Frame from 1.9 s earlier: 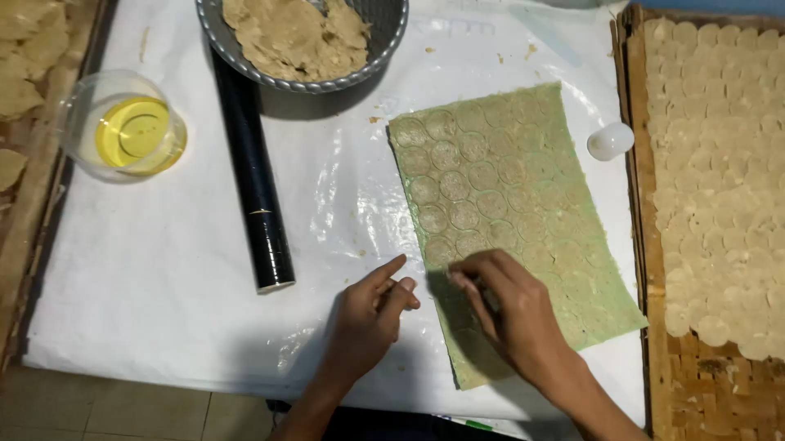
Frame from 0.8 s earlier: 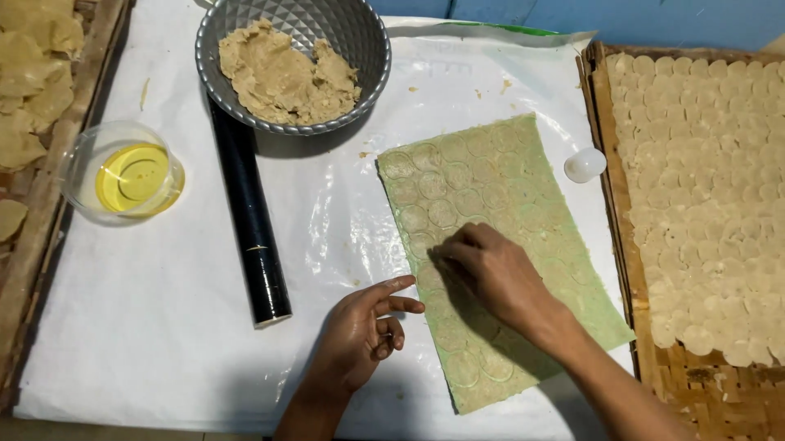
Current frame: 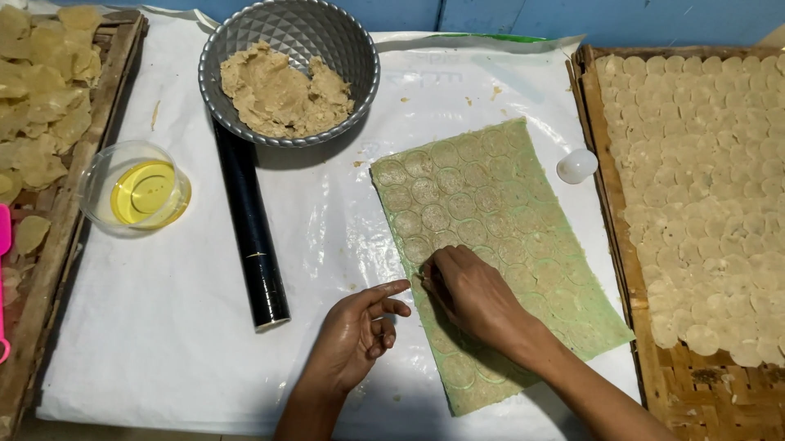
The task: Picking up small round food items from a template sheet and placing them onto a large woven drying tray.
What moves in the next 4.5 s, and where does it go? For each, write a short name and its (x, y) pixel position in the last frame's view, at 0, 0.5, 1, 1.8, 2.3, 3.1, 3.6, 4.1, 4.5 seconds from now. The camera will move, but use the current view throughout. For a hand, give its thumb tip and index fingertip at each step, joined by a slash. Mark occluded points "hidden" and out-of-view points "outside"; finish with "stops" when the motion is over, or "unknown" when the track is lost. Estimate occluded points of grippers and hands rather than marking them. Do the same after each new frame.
green template sheet: (495, 255) (495, 255) (495, 255) (495, 255) (495, 255) (495, 272) (495, 274) stops
round dough disc: (424, 277) (424, 282) (567, 311) (654, 363) (660, 354) stops
round dough disc: hidden hidden (466, 277) (466, 277) (466, 277) (466, 277) (465, 293) (458, 293) (452, 292)
left hand: (380, 289)/(407, 284) (385, 282)/(410, 280) (372, 283)/(393, 282) (379, 298)/(398, 294) (394, 216)/(388, 202) (420, 274)/(443, 271) (448, 330)/(443, 275) (450, 334)/(445, 281) (453, 336)/(452, 292)
right hand: (428, 282)/(433, 276) (451, 291)/(449, 280) (631, 328)/(627, 312) (717, 377)/(724, 369) (569, 375)/(597, 367) (620, 372)/(660, 355) (482, 313)/(482, 296) (451, 291)/(453, 280) (451, 295)/(459, 284)

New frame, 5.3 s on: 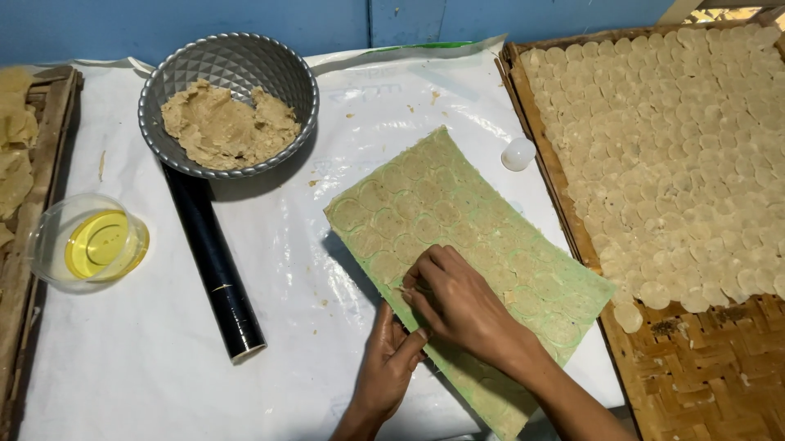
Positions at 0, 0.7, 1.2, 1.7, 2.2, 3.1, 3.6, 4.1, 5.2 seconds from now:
green template sheet: (464, 272) (459, 272) (468, 277) (484, 290) (459, 311) (485, 317) (488, 316) (490, 327) (496, 327)
round dough disc: (407, 292) (409, 291) (442, 297) (650, 369) (690, 319) (645, 323) stops
round dough disc: hidden hidden hidden (479, 317) (455, 355) (481, 355) (488, 358) (513, 367) (548, 369)
left hand: (426, 336)/(419, 287) (425, 337)/(420, 290) (442, 344)/(445, 308) (453, 350)/(457, 319) (424, 397)/(427, 353) (447, 390)/(453, 366) (456, 394)/(460, 368) (456, 399)/(461, 373) (461, 404)/(467, 376)
right hand: (409, 295)/(416, 289) (415, 292)/(415, 282) (452, 299)/(450, 283) (675, 391)/(680, 378) (702, 325)/(708, 323) (540, 375)/(536, 357) (506, 383)/(513, 368) (509, 389)/(507, 373) (570, 365)/(552, 362)

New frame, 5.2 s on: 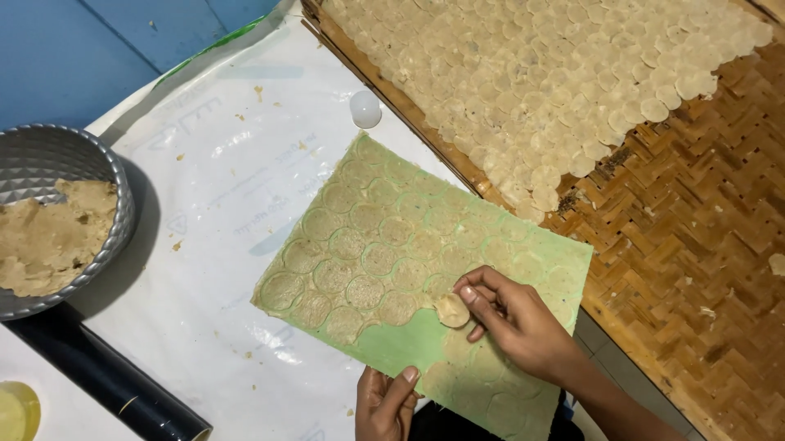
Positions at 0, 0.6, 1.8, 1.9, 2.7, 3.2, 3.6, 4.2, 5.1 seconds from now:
green template sheet: (417, 279) (419, 281) (431, 298) (429, 298) (434, 296) (432, 291) (431, 298) (427, 294) (437, 293)
round dough disc: (451, 310) (448, 321) (433, 372) (434, 373) (473, 311) (561, 223) (569, 189) stops
left hand: (410, 375)/(407, 343) (415, 382)/(415, 349) (397, 369)/(403, 347) (389, 367)/(399, 339) (418, 367)/(412, 349) (392, 362)/(399, 337) (407, 371)/(402, 342) (412, 382)/(409, 355) (405, 368)/(416, 349)
right hand: (467, 296)/(454, 299) (440, 329)/(442, 304) (429, 355)/(419, 359) (429, 356)/(418, 358) (478, 321)/(478, 280) (576, 225)/(570, 223) (576, 185)/(579, 169) (413, 373)/(406, 363) (403, 340)/(409, 331)

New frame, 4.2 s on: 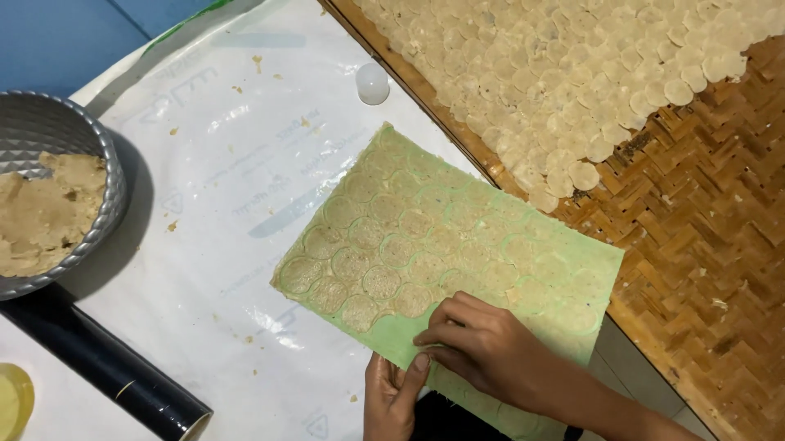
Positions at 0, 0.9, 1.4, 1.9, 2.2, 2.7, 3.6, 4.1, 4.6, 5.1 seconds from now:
green template sheet: (442, 276) (450, 275) (447, 263) (444, 261) (450, 262) (454, 265) (482, 274) (484, 277) stops
round dough disc: hidden hidden hidden (447, 280) (495, 253) (589, 231) (623, 164) stops
round dough disc: hidden hidden hidden hidden (451, 258) (454, 263) (476, 265) (474, 265) (477, 264) (482, 263)
left hand: (424, 364)/(421, 336) (415, 349)/(426, 330) (415, 342)/(417, 317) (417, 347)/(417, 315) (426, 348)/(426, 313) (422, 350)/(426, 324) (442, 350)/(446, 319) (438, 340)/(445, 312) stops
right hand: (430, 356)/(424, 346) (421, 322)/(427, 313) (440, 312)/(425, 297) (463, 281)/(459, 277) (522, 254)/(507, 246) (614, 242)/(599, 233) (638, 163)/(641, 148) (505, 265)/(499, 252) (492, 262)/(493, 257) (487, 271)/(491, 255)

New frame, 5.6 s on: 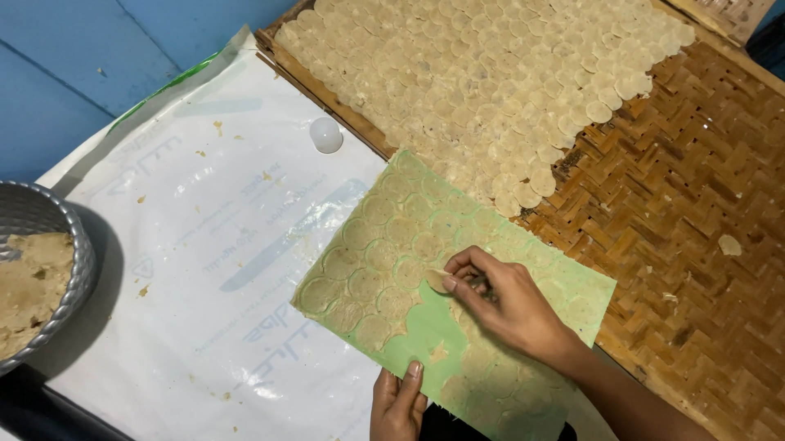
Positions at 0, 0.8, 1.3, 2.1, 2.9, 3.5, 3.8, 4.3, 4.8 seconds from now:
round dough disc: (438, 281) (564, 169) stops
round dough disc: (411, 273) (410, 272) (409, 272) (413, 270) (442, 256) (550, 190) (572, 154) stops
right hand: (448, 286)/(447, 279) (572, 167)/(576, 155) (523, 203)/(521, 188) (414, 274)/(419, 269) (455, 263)/(451, 253) (562, 194)/(561, 185) (579, 154)/(580, 144) (570, 160)/(577, 142) (419, 304)/(411, 292)

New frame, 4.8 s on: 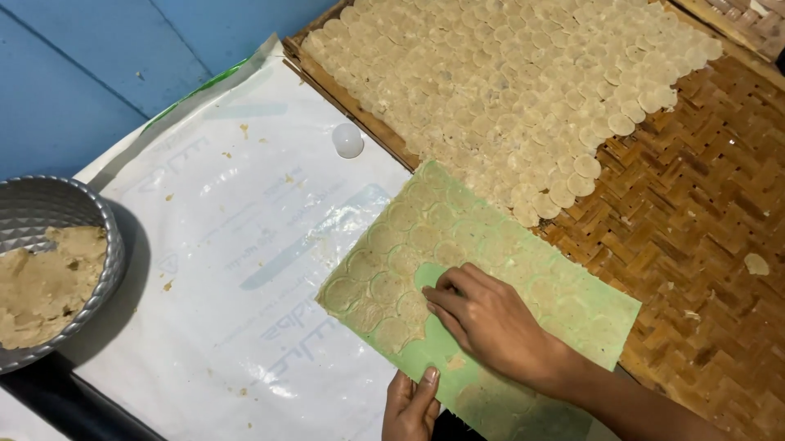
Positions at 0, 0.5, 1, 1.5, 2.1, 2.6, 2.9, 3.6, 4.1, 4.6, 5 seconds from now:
round dough disc: (412, 306) (417, 306) (415, 304) (414, 305) (419, 306) (567, 213) (605, 161) (607, 152) hidden hidden hidden
right hand: (434, 306)/(427, 294) (454, 296)/(450, 284) (465, 298)/(453, 282) (429, 316)/(426, 296) (434, 315)/(432, 304) (579, 216)/(581, 209) (614, 162)/(618, 157) (618, 154)/(621, 144) (406, 326)/(401, 314) (396, 341)/(400, 336) (410, 331)/(405, 323)

